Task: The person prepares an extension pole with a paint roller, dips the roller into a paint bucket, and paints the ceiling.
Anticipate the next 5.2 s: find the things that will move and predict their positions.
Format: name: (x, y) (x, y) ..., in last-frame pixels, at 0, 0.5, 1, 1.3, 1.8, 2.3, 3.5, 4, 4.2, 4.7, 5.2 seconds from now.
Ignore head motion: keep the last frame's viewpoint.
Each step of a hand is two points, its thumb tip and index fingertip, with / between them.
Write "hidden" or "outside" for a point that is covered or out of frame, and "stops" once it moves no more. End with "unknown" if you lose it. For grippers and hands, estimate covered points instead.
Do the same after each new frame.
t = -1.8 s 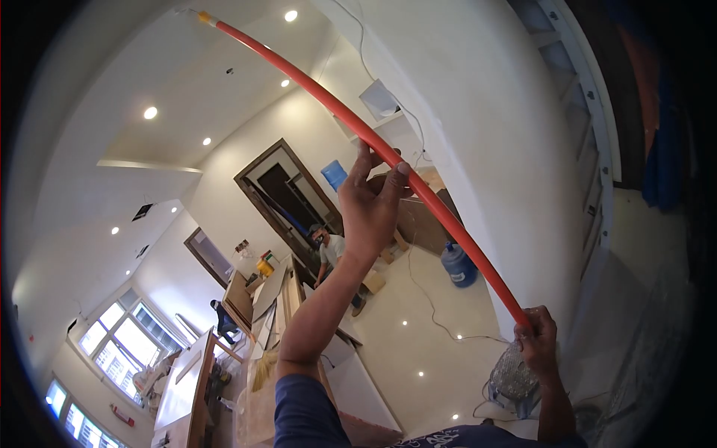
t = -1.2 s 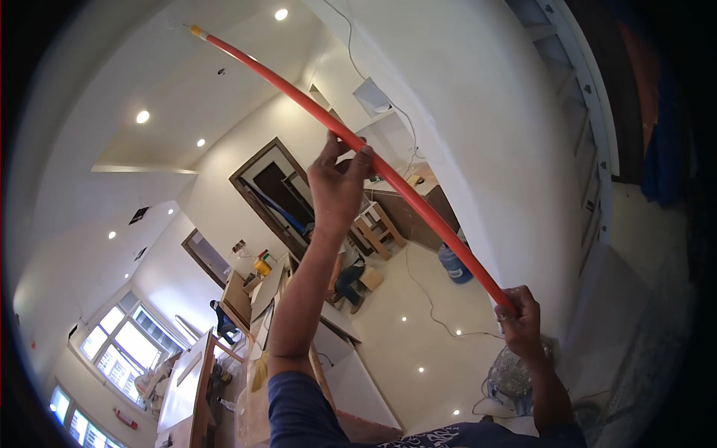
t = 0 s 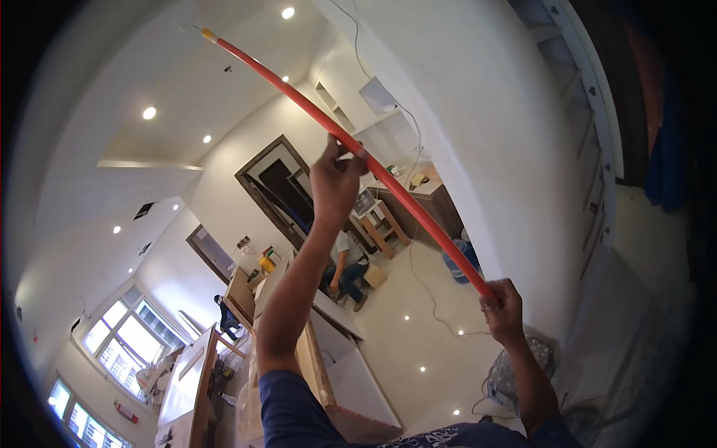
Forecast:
orange extension pole with paint roller: (345, 138) (370, 123) (364, 126) (343, 128) (338, 134) (347, 125) (393, 106) (391, 114) (370, 112) (363, 113) (407, 110)
left hand: (361, 149)/(354, 138) (414, 161)/(377, 135) (384, 138)/(367, 123) (349, 126)/(347, 123) (342, 131)/(339, 130) (378, 151)/(359, 131) (436, 139)/(410, 121) (414, 129)/(396, 117) (383, 120)/(376, 113) (373, 117)/(366, 110) (444, 140)/(406, 113)
right hand: (483, 296)/(485, 289) (522, 311)/(524, 298) (503, 284)/(505, 270) (465, 249)/(464, 236) (444, 233)/(443, 225) (485, 278)/(488, 267) (529, 284)/(530, 275) (516, 258)/(517, 249) (491, 235)/(491, 225) (480, 226)/(481, 214) (532, 268)/(532, 259)

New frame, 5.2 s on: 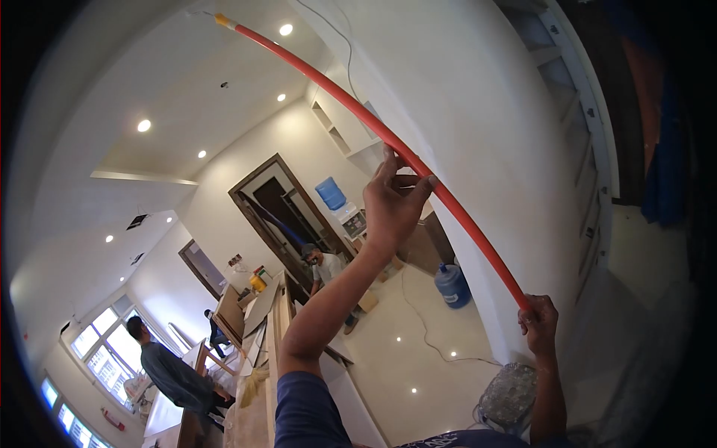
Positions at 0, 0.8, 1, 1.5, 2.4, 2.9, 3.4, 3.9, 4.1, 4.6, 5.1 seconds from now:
orange extension pole with paint roller: (392, 140) (375, 146) (374, 159) (358, 165) (342, 146) (379, 126) (432, 110) (435, 109) (428, 110) (375, 120) (367, 124)
left hand: (432, 176)/(391, 144) (417, 185)/(376, 151) (416, 203)/(374, 167) (387, 194)/(359, 165) (351, 146)/(348, 144) (397, 137)/(384, 126) (477, 145)/(459, 132) (481, 149)/(458, 132) (469, 146)/(447, 125) (387, 125)/(378, 119) (376, 128)/(369, 121)
right hand: (524, 309)/(525, 298) (518, 326)/(520, 317) (511, 336)/(513, 328) (493, 327)/(496, 315) (456, 266)/(456, 253) (508, 264)/(508, 253) (561, 290)/(562, 279) (565, 293)/(566, 283) (560, 286)/(561, 276) (494, 243)/(495, 232) (483, 233)/(483, 222)

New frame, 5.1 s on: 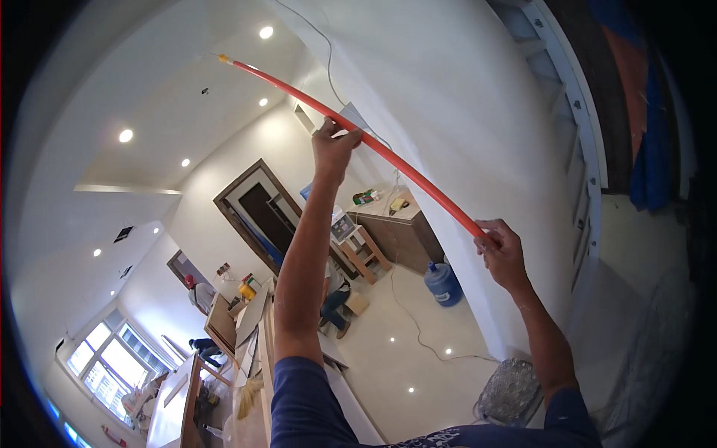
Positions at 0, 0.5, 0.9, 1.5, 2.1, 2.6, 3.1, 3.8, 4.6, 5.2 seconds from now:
orange extension pole with paint roller: (350, 127) (392, 122) (414, 115) (404, 112) (362, 116) (407, 110) (418, 116) (313, 136) (406, 115) (456, 90)
left hand: (359, 131)/(351, 123) (440, 161)/(403, 130) (461, 156)/(420, 124) (431, 131)/(415, 116) (372, 117)/(366, 112) (438, 148)/(423, 119) (471, 163)/(422, 123) (321, 127)/(322, 132) (456, 173)/(440, 134) (504, 131)/(489, 108)
right hand: (476, 237)/(476, 225) (533, 298)/(535, 286) (555, 301)/(556, 290) (541, 269)/(540, 258) (486, 221)/(485, 211) (546, 274)/(547, 264) (566, 302)/(566, 290) (456, 264)/(454, 248) (558, 306)/(559, 294) (581, 269)/(580, 261)

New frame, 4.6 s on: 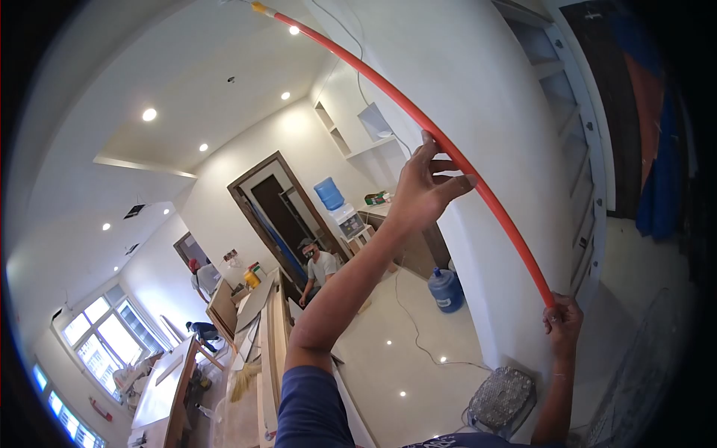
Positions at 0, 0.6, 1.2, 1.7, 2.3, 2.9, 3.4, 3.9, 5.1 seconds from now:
orange extension pole with paint roller: (429, 125) (473, 107) (483, 106) (470, 107) (497, 100) (488, 110) (488, 115) (483, 109) (413, 111)
left hand: (467, 177)/(457, 144) (510, 146)/(500, 125) (517, 143)/(509, 123) (494, 117)/(484, 112) (532, 131)/(528, 122) (515, 158)/(510, 128) (515, 158)/(511, 133) (514, 149)/(510, 127) (409, 102)/(411, 103)
right hand: (550, 306)/(551, 296) (574, 276)/(573, 269) (578, 268)/(577, 261) (567, 246)/(564, 235) (590, 257)/(589, 248) (576, 275)/(576, 269) (578, 275)/(577, 269) (576, 266)/(575, 259) (497, 207)/(496, 199)

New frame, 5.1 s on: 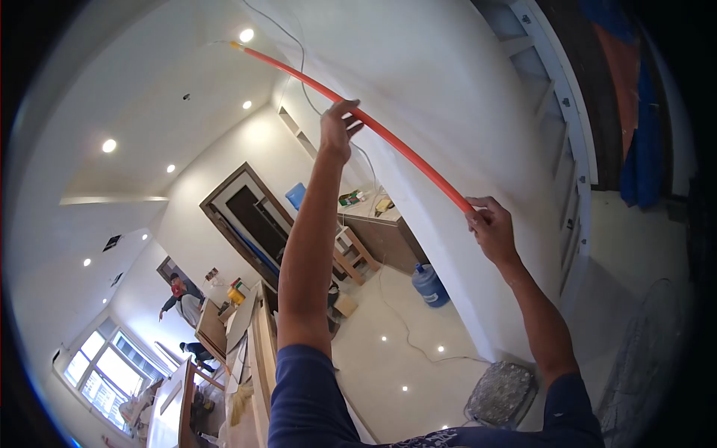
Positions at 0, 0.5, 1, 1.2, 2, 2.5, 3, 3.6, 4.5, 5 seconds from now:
orange extension pole with paint roller: (354, 111) (404, 107) (444, 99) (434, 101) (351, 117) (340, 121) (398, 115) (421, 113) (414, 117) (415, 119)
left hand: (350, 101)/(354, 101) (404, 121)/(414, 106) (482, 149)/(480, 116) (467, 144)/(464, 118) (342, 112)/(351, 110) (339, 122)/(346, 115) (407, 164)/(409, 119) (445, 193)/(437, 119) (441, 207)/(425, 127) (442, 202)/(432, 128)
right hand: (468, 213)/(466, 204) (529, 255)/(528, 242) (570, 280)/(568, 270) (562, 275)/(561, 264) (471, 222)/(470, 214) (468, 233)/(466, 224) (533, 286)/(534, 274) (557, 300)/(556, 289) stops

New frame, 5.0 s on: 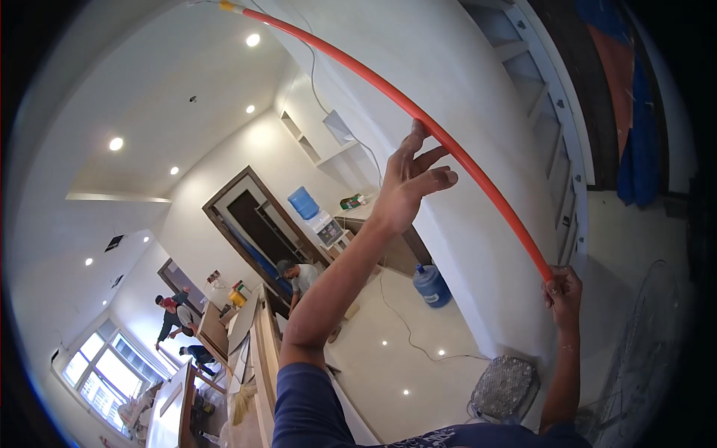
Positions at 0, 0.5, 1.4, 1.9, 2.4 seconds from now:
orange extension pole with paint roller: (419, 114) (406, 123) (346, 130) (360, 114) (415, 116)
left hand: (444, 177)/(434, 121) (425, 162)/(427, 128) (345, 129)/(349, 129) (361, 119)/(367, 108) (438, 171)/(423, 118)
right hand: (549, 278)/(548, 270) (530, 266)/(530, 258) (457, 225)/(456, 217) (478, 219)/(477, 211) (541, 279)/(541, 270)

